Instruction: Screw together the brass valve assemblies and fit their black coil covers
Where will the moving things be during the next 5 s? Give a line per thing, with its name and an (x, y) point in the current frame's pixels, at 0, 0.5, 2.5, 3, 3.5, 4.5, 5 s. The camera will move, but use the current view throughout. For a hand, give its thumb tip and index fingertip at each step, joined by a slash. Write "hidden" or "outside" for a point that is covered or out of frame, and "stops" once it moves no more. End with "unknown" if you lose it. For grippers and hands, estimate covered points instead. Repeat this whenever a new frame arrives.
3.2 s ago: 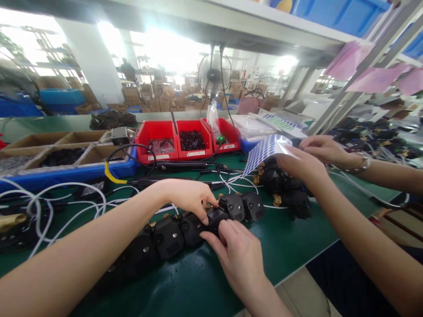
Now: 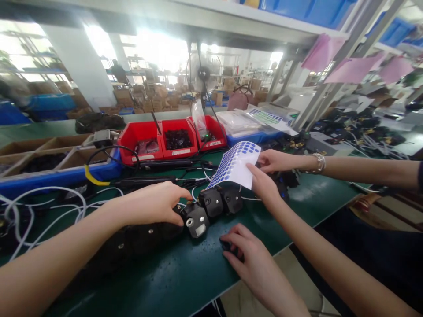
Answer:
small black plastic cover: (225, 246) (217, 208) hidden hidden (255, 242) hidden hidden
left hand: (181, 222)/(191, 204) (199, 203)/(214, 189) outside unknown
right hand: (227, 250)/(218, 243) (221, 209)/(214, 204) outside unknown

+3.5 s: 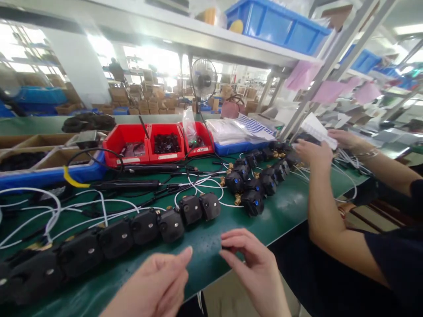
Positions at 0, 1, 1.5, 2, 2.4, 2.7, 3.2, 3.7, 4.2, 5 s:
small black plastic cover: (225, 249) hidden hidden hidden (220, 210) (216, 206) stops
black-covered brass valve assembly: (210, 206) (213, 206) (215, 205) (220, 206) (217, 204) stops
right hand: (223, 252)/(221, 249) (224, 235)/(224, 233) (225, 237)/(225, 238) (225, 258)/(216, 249) (224, 215)/(219, 209) (218, 210)/(215, 206) (219, 208)/(217, 208) (218, 208)/(217, 212) (217, 208)/(213, 207) (216, 209)/(217, 211)

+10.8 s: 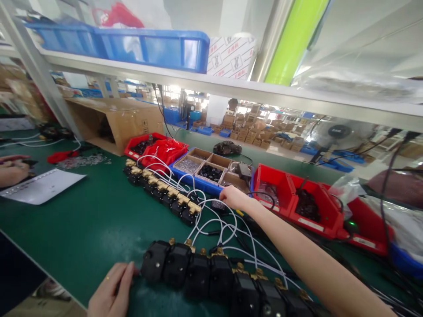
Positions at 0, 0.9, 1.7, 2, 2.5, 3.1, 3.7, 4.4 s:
left hand: (135, 266)/(136, 270) (164, 278)/(163, 239) (154, 264)/(162, 242) (152, 263)/(163, 242) (151, 259)/(164, 247) (154, 256)/(163, 247) (152, 258)/(162, 248) (152, 259)/(160, 246)
right hand: (217, 199)/(220, 197) (216, 201)/(219, 197) (184, 230)/(183, 231) (157, 260)/(154, 267) (160, 259)/(156, 264) (161, 258)/(157, 259) (161, 257)/(158, 261) (220, 211)/(225, 206)

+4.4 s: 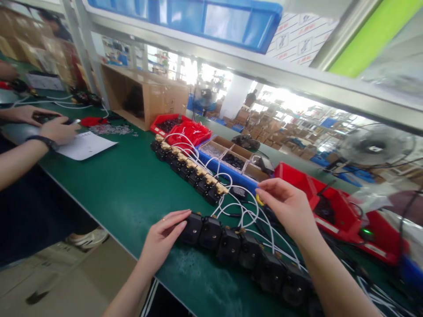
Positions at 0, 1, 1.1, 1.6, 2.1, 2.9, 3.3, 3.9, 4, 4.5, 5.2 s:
left hand: (185, 222)/(190, 214) (186, 221)/(191, 214) (186, 221)/(192, 214) (187, 222)/(193, 213) (189, 224)/(194, 212) (203, 233)/(206, 217) (203, 231)/(208, 220) (204, 228)/(208, 220) stops
right hand: (256, 190)/(258, 189) (233, 193)/(236, 190) (234, 194)/(237, 191) (235, 194)/(238, 191) (241, 184)/(245, 183) (213, 228)/(208, 231) (208, 230)/(204, 230) (209, 229)/(206, 232) (209, 229)/(206, 232) (210, 228)/(209, 233) (236, 188)/(240, 186)

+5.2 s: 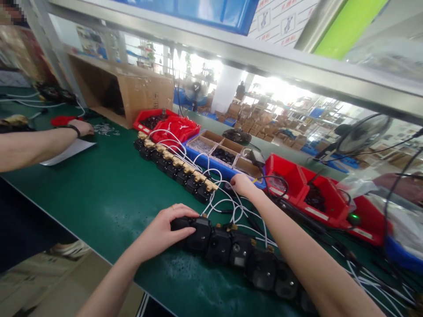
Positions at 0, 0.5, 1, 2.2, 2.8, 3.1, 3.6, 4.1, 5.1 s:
left hand: (193, 228)/(198, 220) (196, 228)/(202, 217) (207, 243)/(212, 224) (213, 244)/(217, 232) (212, 242)/(216, 241) (200, 266)/(206, 274) (205, 264)/(231, 269) (205, 272)/(227, 285) (213, 271)/(230, 269)
right hand: (227, 184)/(231, 182) (227, 183)/(231, 181) (227, 235)/(226, 237) (227, 221)/(230, 224) (223, 186)/(226, 184) (226, 184)/(230, 182) (222, 316)/outside outside (245, 274)/(239, 281)

